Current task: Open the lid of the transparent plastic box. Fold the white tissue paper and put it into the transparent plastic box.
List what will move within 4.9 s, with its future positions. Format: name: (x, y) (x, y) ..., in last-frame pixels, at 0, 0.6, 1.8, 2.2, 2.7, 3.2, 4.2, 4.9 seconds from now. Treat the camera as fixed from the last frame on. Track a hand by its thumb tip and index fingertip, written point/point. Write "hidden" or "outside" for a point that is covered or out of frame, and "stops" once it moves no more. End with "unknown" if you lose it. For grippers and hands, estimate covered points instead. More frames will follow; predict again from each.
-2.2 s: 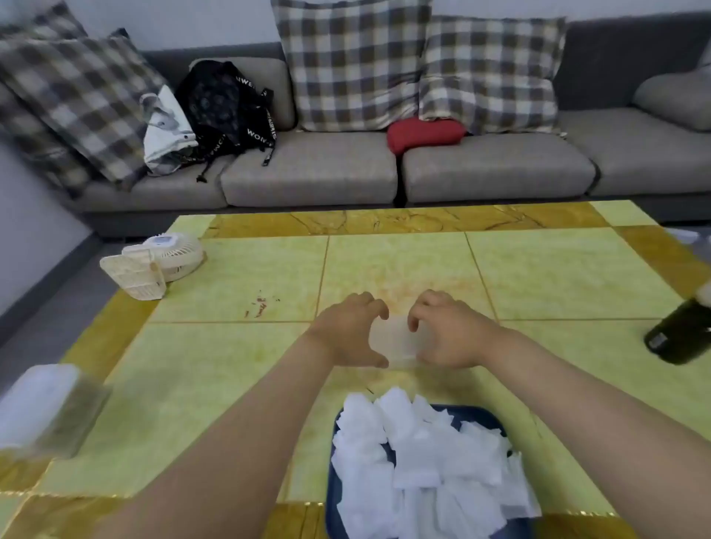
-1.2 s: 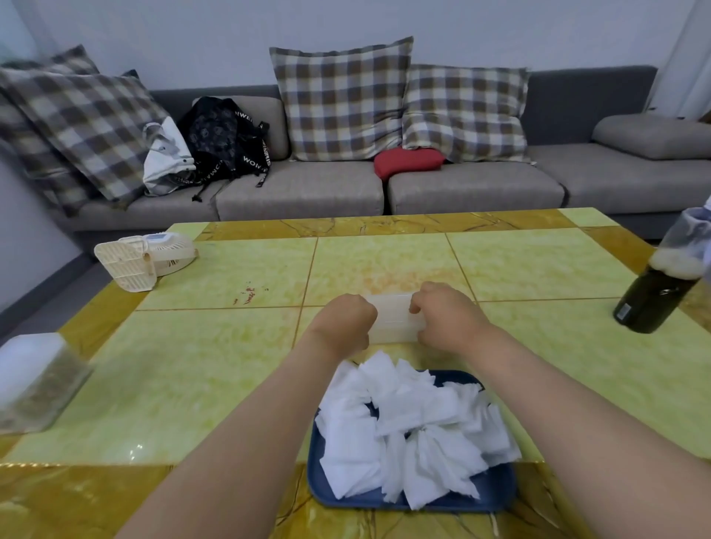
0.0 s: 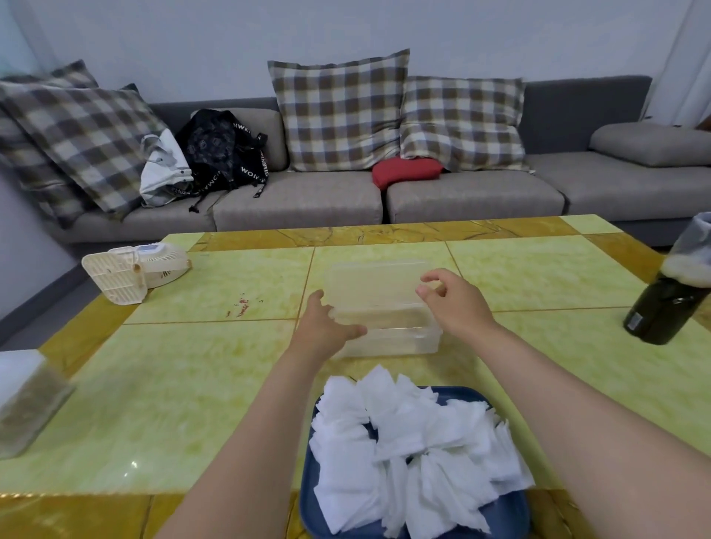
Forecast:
transparent plastic box with hinged lid: (384, 322) (390, 338) (379, 339) (379, 339) (379, 339) (379, 339) (367, 340) (370, 346)
white tissue bunch: hidden hidden (390, 413) (388, 368) (394, 352) (374, 351) (381, 305) (335, 361)
left hand: (367, 326)/(320, 289) (374, 338)/(356, 308) (390, 355)/(394, 377) (381, 341)/(377, 328) (335, 331)/(338, 329) (365, 326)/(380, 327) (341, 321)/(347, 326) (334, 346)/(333, 322)
right hand: (422, 285)/(423, 278) (409, 340)/(411, 303) (399, 370)/(416, 380) (400, 340)/(397, 338) (403, 330)/(399, 328) (382, 326)/(386, 307) (407, 293)/(405, 300) (356, 341)/(359, 350)

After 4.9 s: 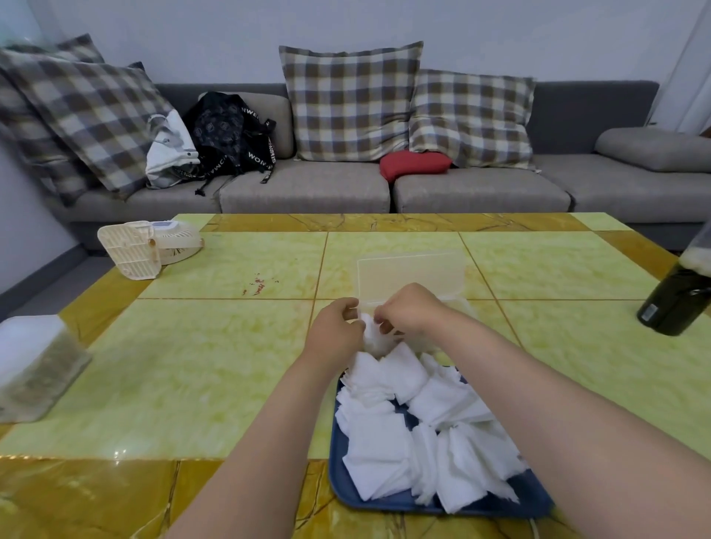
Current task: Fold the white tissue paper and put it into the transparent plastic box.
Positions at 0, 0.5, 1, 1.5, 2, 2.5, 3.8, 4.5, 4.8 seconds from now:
white tissue bunch: (402, 369) (402, 369) (402, 369) (399, 349) (369, 323) (353, 328) (389, 296) (368, 325) (375, 331)
left hand: (357, 325)/(354, 302) (365, 316)/(355, 299) (374, 317)/(375, 304) (391, 337)/(387, 326) (360, 326)/(364, 328) (338, 331)/(345, 327) (367, 289)/(372, 291) (354, 314)/(355, 301) (373, 309)/(379, 301)
right hand: (379, 320)/(380, 329) (389, 330)/(371, 328) (412, 319)/(401, 330) (414, 357)/(423, 350) (412, 357)/(435, 366) (418, 340)/(412, 336) (397, 296)/(393, 293) (370, 318)/(393, 326) (391, 326)/(383, 330)

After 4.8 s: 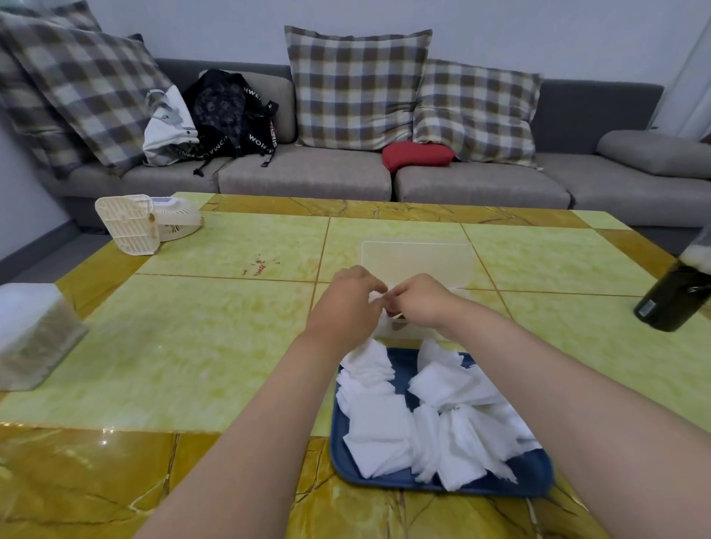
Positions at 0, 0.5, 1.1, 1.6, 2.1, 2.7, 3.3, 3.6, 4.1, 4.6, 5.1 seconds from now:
white tissue bunch: (381, 312) (374, 314) (396, 311) stops
white tissue bunch: (368, 358) (368, 358) (379, 328) (401, 314) (408, 303) (428, 310) (416, 299) (420, 275) (407, 309) (394, 316) (414, 310)
left hand: (378, 292)/(384, 284) (365, 308)/(377, 296) (360, 346)/(380, 329) (392, 307)/(398, 311) (395, 293)/(392, 304) (406, 312)/(415, 314) (404, 296)/(410, 300) (377, 272)/(379, 275) (384, 300)/(383, 295) (389, 293)/(394, 285) (405, 305)/(409, 298)
right hand: (395, 310)/(386, 314) (396, 331)/(374, 331) (397, 324)/(399, 334) (416, 309)/(413, 317) (427, 380)/(419, 374) (429, 298)/(425, 295) (414, 293)/(413, 295) (423, 275)/(420, 270) (415, 307)/(426, 308) (400, 300)/(397, 311) (450, 315)/(445, 330)

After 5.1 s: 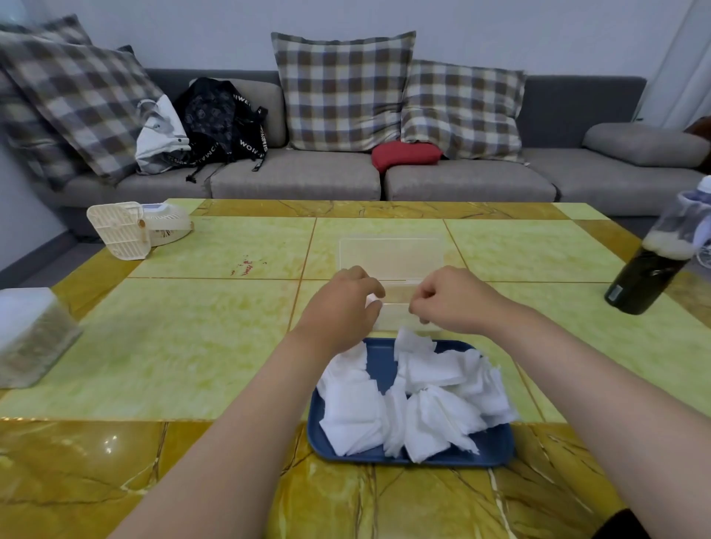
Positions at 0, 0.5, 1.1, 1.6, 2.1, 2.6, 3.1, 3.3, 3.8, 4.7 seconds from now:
white tissue bunch: (412, 342) (407, 331) (402, 306) (388, 309) (412, 310) (407, 304) (391, 283) (395, 271) (394, 297) (379, 302)
left hand: (378, 296)/(382, 289) (400, 335)/(395, 316) (400, 305)/(399, 304) (378, 306)/(381, 307) (389, 309)/(389, 316) (387, 283)/(400, 294) (388, 279)/(388, 281) (374, 272)/(372, 275) (369, 293)/(373, 295) (365, 295)/(365, 304)
right hand: (419, 303)/(415, 318) (413, 330)/(420, 334) (409, 295)/(404, 297) (426, 380)/(412, 352) (427, 306)/(415, 294) (406, 303)/(406, 291) (390, 279)/(389, 276) (396, 267)/(399, 263) (409, 293)/(414, 292) (393, 288)/(387, 297)

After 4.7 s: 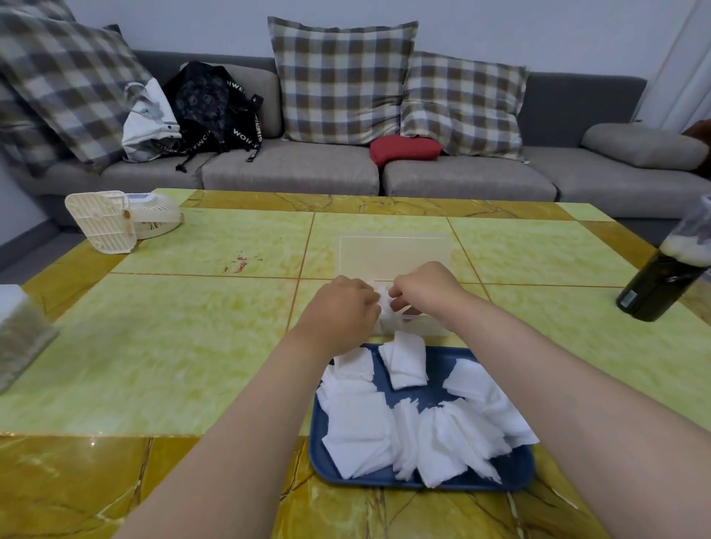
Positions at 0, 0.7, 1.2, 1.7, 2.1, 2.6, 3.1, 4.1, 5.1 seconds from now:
white tissue bunch: (404, 359) (404, 359) (405, 360) (421, 333) (410, 326) (407, 328) (409, 316) (388, 310) (407, 276)
left hand: (371, 298)/(369, 306) (385, 304)/(387, 284) (386, 349)/(383, 333) (409, 327)/(404, 323) (380, 319)/(387, 320) (395, 310)/(403, 312) (409, 319)/(406, 315) (356, 295)/(356, 310) (398, 290)/(399, 272)
right hand: (399, 290)/(393, 299) (411, 292)/(390, 294) (400, 359)/(435, 359) (422, 339)/(443, 337) (429, 334)/(439, 336) (401, 336)/(431, 332) (397, 318)/(416, 311) (404, 311)/(415, 309) (405, 278)/(401, 277)

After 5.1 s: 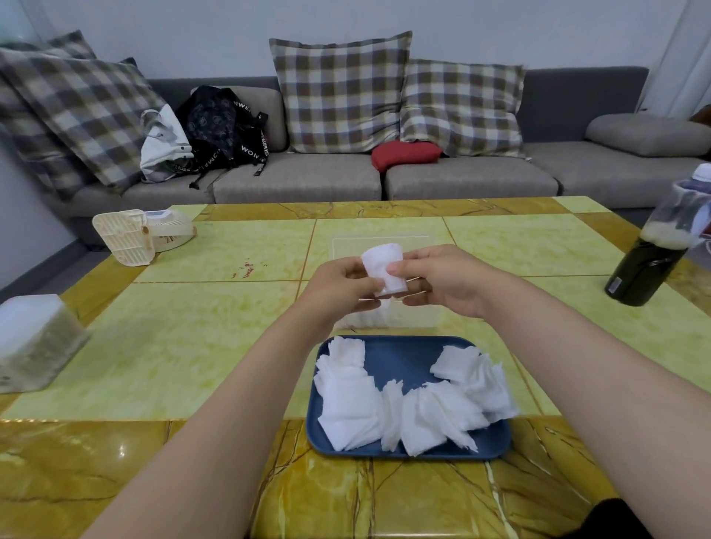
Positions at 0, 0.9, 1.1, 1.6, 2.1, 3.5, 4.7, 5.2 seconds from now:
white tissue bunch: (384, 269) (374, 298) (374, 299) (383, 296) (383, 296) (383, 296) hidden hidden
white tissue bunch: (455, 363) (455, 363) (455, 363) (455, 363) (451, 363) (406, 318) (407, 304) (381, 292)
white tissue piece: hidden hidden hidden hidden hidden (450, 361) (419, 324) (421, 359)
left hand: (382, 283)/(383, 268) (365, 288)/(373, 280) (371, 294)/(378, 280) (386, 299)/(387, 281) (419, 335)/(433, 333) (387, 326)/(396, 328) (397, 299)/(393, 310) (373, 293)/(375, 298)
right hand: (387, 273)/(385, 272) (397, 291)/(392, 301) (401, 300)/(396, 306) (416, 281)/(397, 281) (454, 387)/(435, 352) (442, 359)/(458, 354) (402, 285)/(409, 299) (419, 305)/(418, 301)

